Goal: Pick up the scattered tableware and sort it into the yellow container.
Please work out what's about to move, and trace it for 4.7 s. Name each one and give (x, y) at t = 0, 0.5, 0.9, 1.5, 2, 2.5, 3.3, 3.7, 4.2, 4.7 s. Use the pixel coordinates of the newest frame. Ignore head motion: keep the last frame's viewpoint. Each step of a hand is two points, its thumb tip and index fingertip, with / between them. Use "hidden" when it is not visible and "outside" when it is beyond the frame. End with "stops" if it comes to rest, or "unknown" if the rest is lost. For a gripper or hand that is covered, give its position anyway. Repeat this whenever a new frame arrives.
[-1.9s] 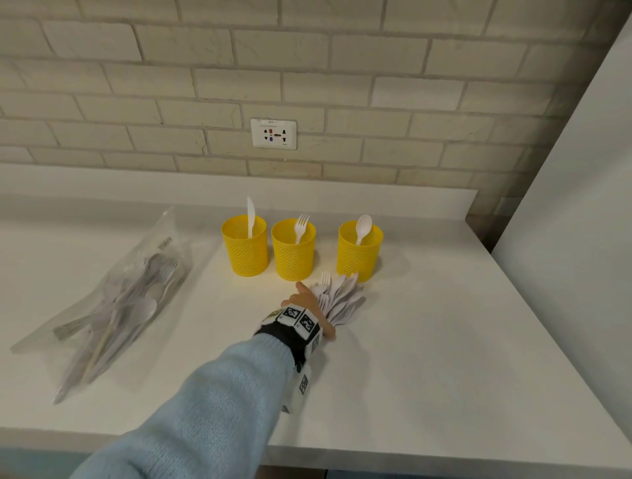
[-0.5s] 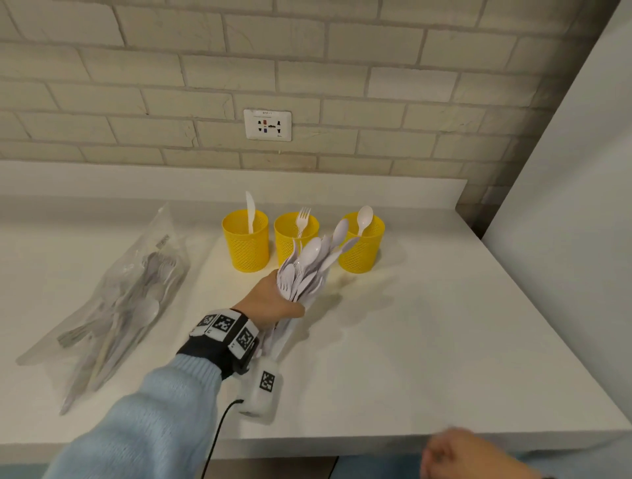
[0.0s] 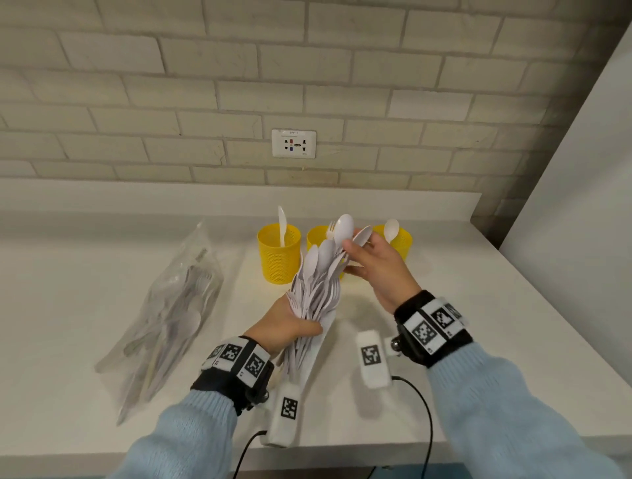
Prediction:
bunch of white plastic cutlery: (312, 294) (296, 293) (304, 263) (310, 244) (295, 249) (277, 247) (245, 245) (242, 238) (270, 237) (290, 241)
pair of white plastic spoons: (346, 242) (353, 219) (410, 203) (388, 236) stops
white plastic knife: hidden hidden hidden hidden hidden (347, 348) (306, 221) (277, 225) hidden hidden
white plastic fork: hidden hidden hidden hidden (315, 235) (346, 223) (315, 210) (297, 205) (321, 236) hidden
left hand: (322, 330)/(327, 298) (304, 319)/(310, 291) (319, 284)/(318, 262) (328, 262)/(325, 236) (317, 264)/(311, 240) (298, 260)/(291, 241) (268, 254)/(259, 240) (263, 253)/(256, 241) (290, 250)/(286, 238) (313, 251)/(303, 231)
right hand: (345, 242)/(342, 240) (356, 209)/(349, 202) (405, 196)/(412, 192) (322, 237)/(325, 221) (316, 237)/(306, 229) (341, 222)/(338, 217) (298, 208)/(300, 199) (283, 202)/(286, 190) (316, 217)/(319, 206) (294, 232)/(303, 218)

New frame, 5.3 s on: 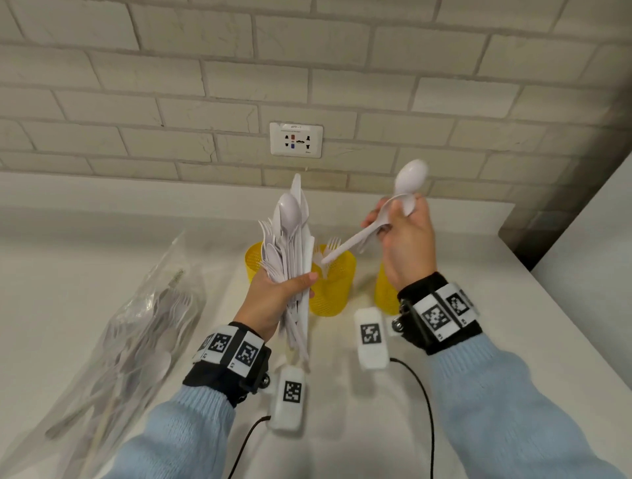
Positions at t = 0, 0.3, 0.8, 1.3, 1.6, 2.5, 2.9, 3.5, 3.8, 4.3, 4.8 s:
bunch of white plastic cutlery: (290, 262) (294, 264) (303, 271) (291, 274) (289, 278) (270, 274) (256, 271) (269, 274) (269, 276) (275, 274) (280, 273)
pair of white plastic spoons: (390, 212) (424, 227) hidden hidden hidden hidden hidden hidden hidden hidden hidden
few white plastic forks: hidden hidden hidden (305, 226) (328, 204) (311, 249) (366, 204) hidden hidden hidden hidden
few white plastic spoons: hidden hidden hidden hidden hidden hidden hidden (272, 222) (297, 209) (288, 234) (419, 185)
left hand: (316, 274)/(307, 256) (318, 279)/(309, 258) (325, 288)/(322, 267) (316, 289)/(311, 273) (314, 292)/(311, 278) (291, 288)/(292, 265) (278, 282)/(272, 263) (294, 286)/(288, 267) (293, 293)/(287, 280) (298, 292)/(290, 278) (301, 285)/(294, 275)
right hand: (393, 206)/(394, 199) (427, 224)/(421, 211) (326, 223)/(322, 216) (298, 235)/(297, 217) (332, 194)/(331, 185) (311, 232)/(297, 231) (361, 188)/(357, 181) (273, 229)/(283, 217) (299, 194)/(302, 195) (263, 236)/(284, 237) (421, 167)/(422, 164)

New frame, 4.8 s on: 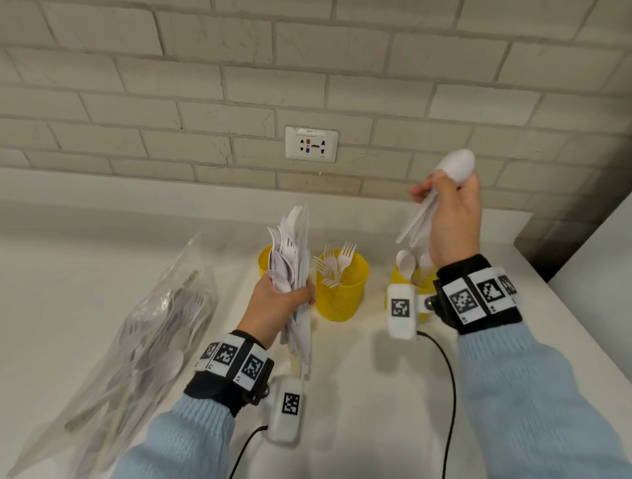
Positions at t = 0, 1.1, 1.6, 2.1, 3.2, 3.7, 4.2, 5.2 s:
bunch of white plastic cutlery: (292, 277) (283, 274) (251, 267) (227, 265) (272, 269) (274, 267) (287, 266) (320, 276)
few white plastic knives: hidden (308, 243) (299, 249) (302, 220) hidden hidden hidden hidden
few white plastic forks: hidden hidden hidden hidden (301, 227) (368, 214) hidden hidden
pair of white plastic spoons: hidden hidden hidden hidden hidden hidden (301, 248) (416, 200)
left hand: (313, 289)/(306, 279) (311, 283)/(308, 260) (279, 267)/(272, 249) (255, 266)/(249, 259) (300, 274)/(295, 263) (302, 272)/(289, 279) (317, 277)/(307, 280) (351, 289)/(330, 301)
right hand: (439, 175)/(440, 172) (301, 252)/(301, 252) (296, 239)/(293, 236) (301, 209)/(298, 203) (297, 224)/(294, 205) (366, 208)/(370, 187) (311, 248)/(316, 243) (411, 187)/(422, 185)

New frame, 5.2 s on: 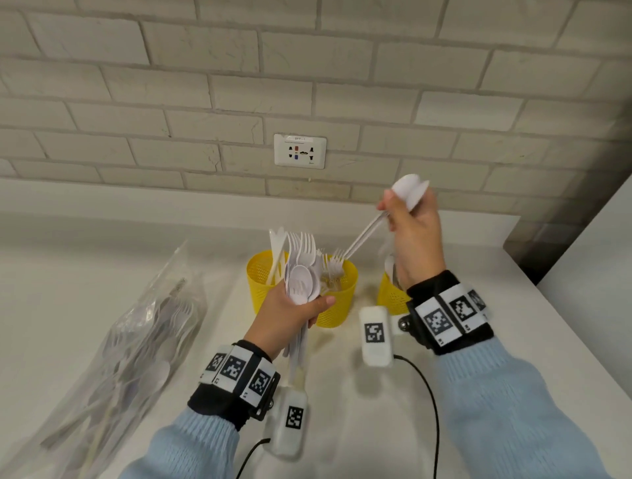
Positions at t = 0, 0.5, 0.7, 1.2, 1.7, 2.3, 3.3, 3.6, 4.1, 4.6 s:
bunch of white plastic cutlery: (301, 283) (300, 281) (298, 280) (287, 278) (275, 277) (282, 277) (250, 221) (226, 219) (172, 207) (196, 253)
pair of white plastic spoons: (393, 205) (396, 268) hidden hidden hidden hidden hidden hidden hidden hidden
pair of white plastic forks: hidden hidden hidden (311, 260) (310, 257) (381, 219) hidden hidden hidden hidden
pair of cream plastic knives: hidden hidden hidden (301, 369) (292, 368) (294, 370) (277, 288) (276, 284) (286, 219) (249, 235)
left hand: (332, 296)/(311, 309) (332, 296)/(316, 300) (333, 294)/(318, 297) (320, 289)/(310, 284) (308, 288)/(298, 283) (318, 289)/(296, 294) (286, 217)/(269, 232) (252, 209)/(257, 211) (196, 196)/(207, 206) (227, 250)/(212, 266)
right hand: (388, 193)/(399, 190) (387, 252)/(401, 239) (357, 242)/(366, 227) (320, 232)/(320, 238) (281, 263)/(289, 252) (381, 189)/(388, 187) (272, 302)/(266, 270) (269, 297)/(261, 283) (284, 224)/(277, 235) (249, 251)/(246, 245)

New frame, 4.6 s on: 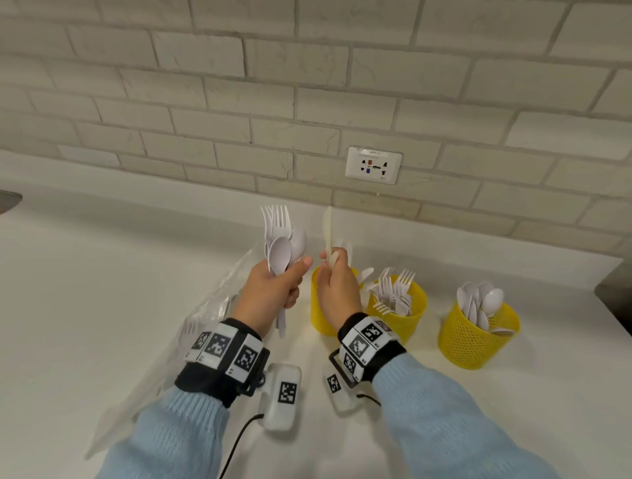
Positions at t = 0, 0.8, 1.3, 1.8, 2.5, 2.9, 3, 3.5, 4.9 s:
bunch of white plastic cutlery: (280, 259) (290, 268) (328, 277) (346, 281) (359, 277) (376, 277) (383, 276) (394, 268) (433, 283)
pair of cream plastic knives: (329, 247) (315, 263) (307, 272) stops
few white plastic spoons: hidden hidden (344, 271) (424, 257) (398, 279) (406, 283) (412, 279) (549, 248) (472, 309)
left hand: (309, 260)/(294, 274) (318, 264)/(313, 281) (347, 296)/(346, 298) (362, 277)/(367, 294) (371, 260)/(379, 301) (379, 258)/(385, 304) (394, 267)/(395, 302) (383, 248)/(412, 281) (447, 279)/(442, 255)
right hand: (324, 261)/(321, 255) (331, 260)/(325, 249) (332, 276)/(341, 265) (434, 237)/(431, 234) (372, 274)/(381, 286) (377, 276)/(380, 283) (386, 270)/(385, 276) (540, 227)/(552, 215) (449, 326)/(464, 291)

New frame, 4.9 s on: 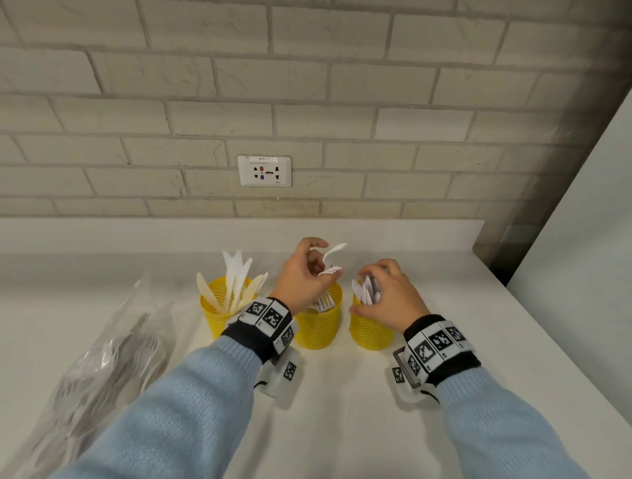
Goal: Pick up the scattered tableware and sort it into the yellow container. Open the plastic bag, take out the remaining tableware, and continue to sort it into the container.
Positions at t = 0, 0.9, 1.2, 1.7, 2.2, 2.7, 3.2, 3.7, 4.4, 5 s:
clear plastic bag of cutlery: (94, 390) (94, 390) (82, 405) (42, 455) (220, 465) (307, 408) (293, 415) (305, 412) (321, 414) (324, 422)
left hand: (338, 268)/(329, 247) (182, 302)/(163, 289) (63, 410)/(69, 378) (43, 384)/(80, 384) (310, 387)/(311, 362) (226, 342)/(227, 339) (198, 346)/(201, 346) (267, 365)/(273, 358) (292, 434)/(296, 390) (293, 459)/(305, 412)
right hand: (350, 310)/(359, 275) (304, 284)/(315, 242) (174, 352)/(171, 327) (193, 340)/(190, 342) (311, 374)/(315, 352) (422, 329)/(412, 321) (339, 373)/(341, 359) (350, 384)/(345, 372) (344, 412)/(340, 379) (364, 436)/(352, 421)

